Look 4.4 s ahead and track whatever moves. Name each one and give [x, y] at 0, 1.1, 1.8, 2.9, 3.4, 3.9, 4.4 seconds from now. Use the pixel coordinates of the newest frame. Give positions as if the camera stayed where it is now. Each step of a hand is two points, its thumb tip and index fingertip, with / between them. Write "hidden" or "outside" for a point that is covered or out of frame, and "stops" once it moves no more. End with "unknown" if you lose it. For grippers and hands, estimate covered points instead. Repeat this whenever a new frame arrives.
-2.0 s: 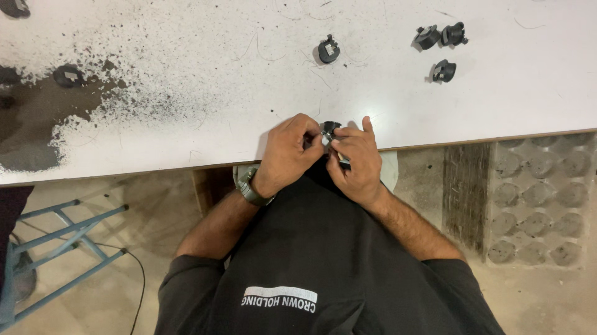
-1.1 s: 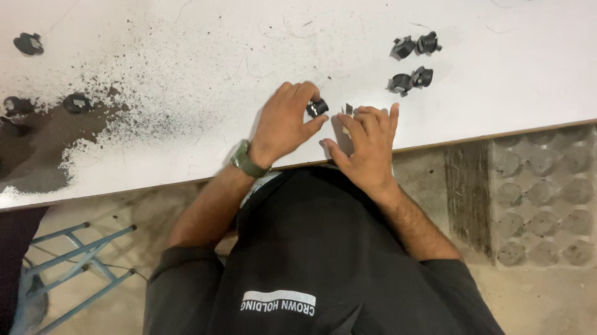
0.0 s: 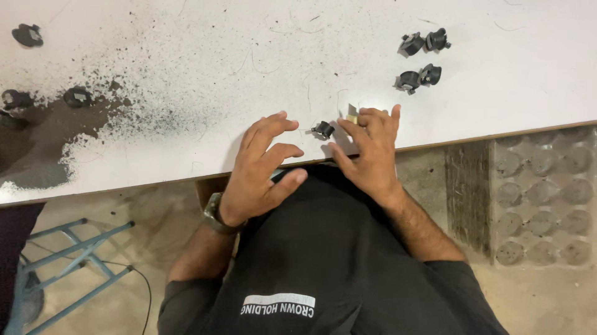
small black coil: [323, 130] [324, 131] [322, 131] [318, 137] [316, 135] [315, 140] [321, 136]
small blade with taped handle: [353, 114] [338, 154] [334, 161] hidden hidden hidden [345, 163]
left hand: [302, 175]/[297, 158] [319, 145]/[318, 142] [312, 141]/[313, 138] [308, 133]/[307, 125] [304, 142]/[303, 135] [307, 146]/[306, 138] [308, 144]/[303, 141]
right hand: [336, 146]/[341, 124] [330, 149]/[331, 142] [329, 151]/[327, 148] [323, 147]/[326, 131] [316, 147]/[323, 129] [315, 150]/[322, 134] [328, 149]/[331, 140]

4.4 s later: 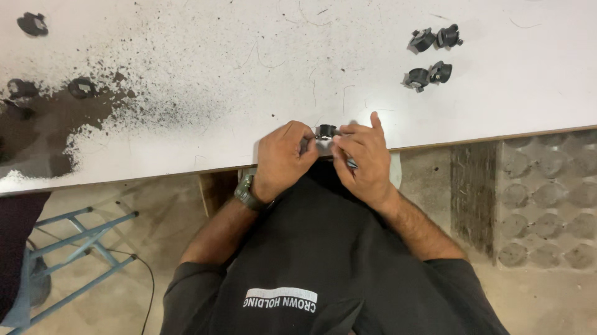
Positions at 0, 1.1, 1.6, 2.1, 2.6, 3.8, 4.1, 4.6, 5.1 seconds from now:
small black coil: [81, 87] [81, 87] [81, 87] [193, 82] [210, 54] stops
small blade with taped handle: [349, 161] [409, 71] [353, 35] [232, 116] [278, 144] [377, 106] [371, 113] [343, 143] [341, 144]
round black stator with metal hub: hidden [87, 22] [87, 22] [87, 22] [87, 22] [226, 114] [317, 133] stops
round black stator with metal hub: hidden [109, 43] [109, 43] [109, 43] [109, 43] [234, 103] [225, 91] stops
left hand: [313, 141]/[308, 138] [308, 146]/[307, 143] [125, 97]/[98, 88] [222, 73]/[199, 41] outside [266, 121]/[241, 53] [332, 149]/[333, 84] [323, 136]/[318, 122] [322, 135]/[319, 127]
right hand: [332, 147]/[336, 138] [400, 63]/[401, 48] [341, 20]/[345, 8] [238, 119]/[236, 114] [282, 147]/[278, 142] [374, 112]/[389, 105] [372, 120]/[381, 110] [339, 142]/[346, 134] [337, 142]/[339, 135]

